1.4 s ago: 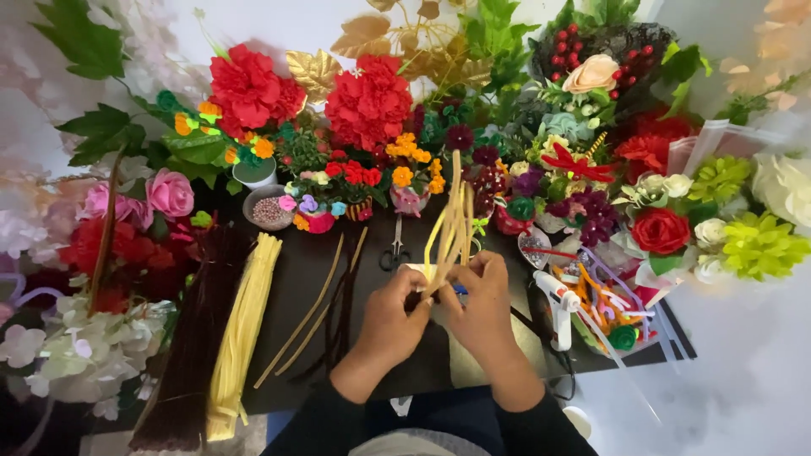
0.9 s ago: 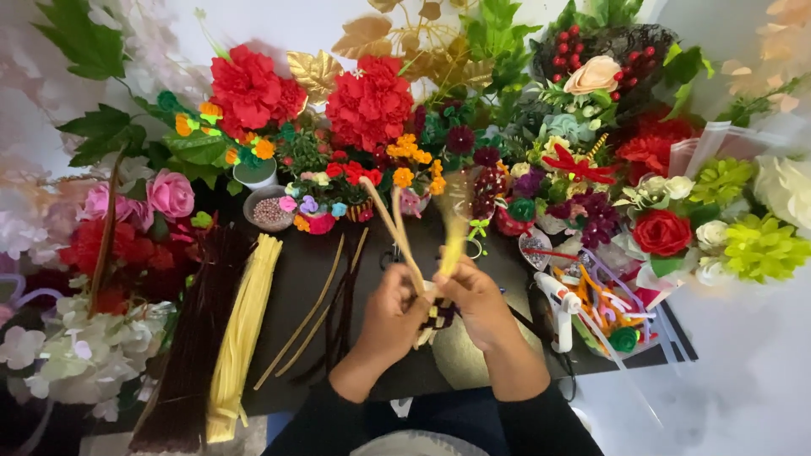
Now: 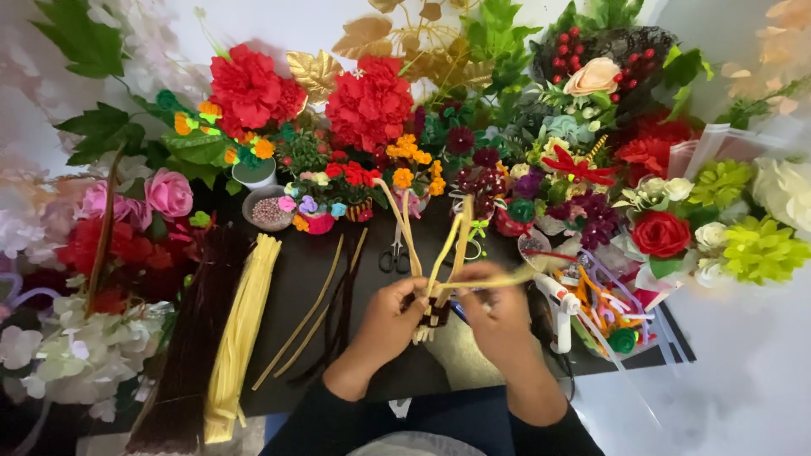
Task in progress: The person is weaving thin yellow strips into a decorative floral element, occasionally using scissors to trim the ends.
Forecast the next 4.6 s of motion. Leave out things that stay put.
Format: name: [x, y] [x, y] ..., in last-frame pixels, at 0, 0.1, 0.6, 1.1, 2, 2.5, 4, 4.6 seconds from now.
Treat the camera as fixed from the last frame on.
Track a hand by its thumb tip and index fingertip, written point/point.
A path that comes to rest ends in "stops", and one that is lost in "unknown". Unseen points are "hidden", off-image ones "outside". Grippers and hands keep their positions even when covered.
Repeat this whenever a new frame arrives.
woven yellow, tan and brown pipe cleaner piece: [431, 291] [429, 289] [433, 299] [428, 298] [434, 297] [417, 282] [388, 273] [416, 284]
left hand: [426, 298]/[439, 287] [423, 299]/[430, 284] [431, 311]/[438, 303] [428, 309]/[430, 289] [419, 313]/[437, 301] [410, 296]/[414, 275] [389, 291]/[393, 257] [412, 302]/[418, 277]
right hand: [459, 289]/[455, 280] [445, 292]/[442, 290] [443, 280]/[439, 292] [446, 292]/[442, 293] [432, 293]/[426, 291] [453, 281]/[458, 262] [474, 251]/[473, 253] [452, 281]/[441, 270]

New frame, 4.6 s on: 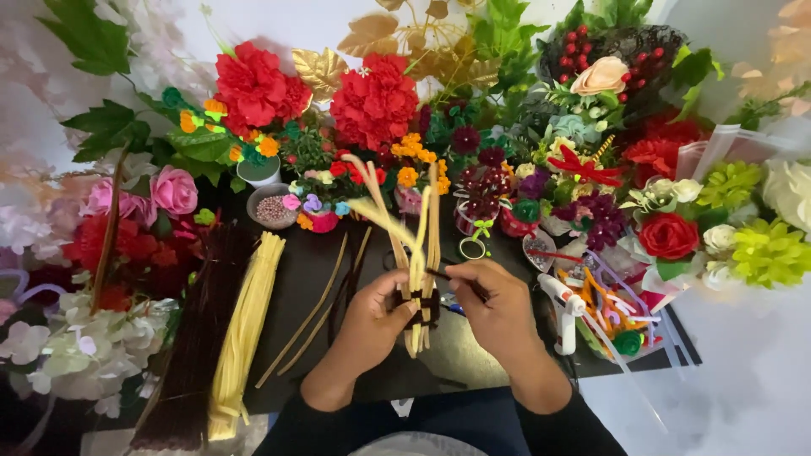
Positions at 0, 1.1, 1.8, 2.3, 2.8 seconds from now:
woven yellow, tan and brown pipe cleaner piece: [419, 284] [433, 290] [437, 291] [436, 292] [428, 296]
left hand: [415, 302]/[422, 277] [425, 298]/[424, 297] [430, 285]/[423, 289] [426, 294]/[430, 289] [414, 294]/[417, 280]
right hand: [456, 282]/[445, 271] [453, 292]/[455, 288] [447, 302]/[474, 314] [449, 304]/[455, 289] [446, 314]/[449, 303]

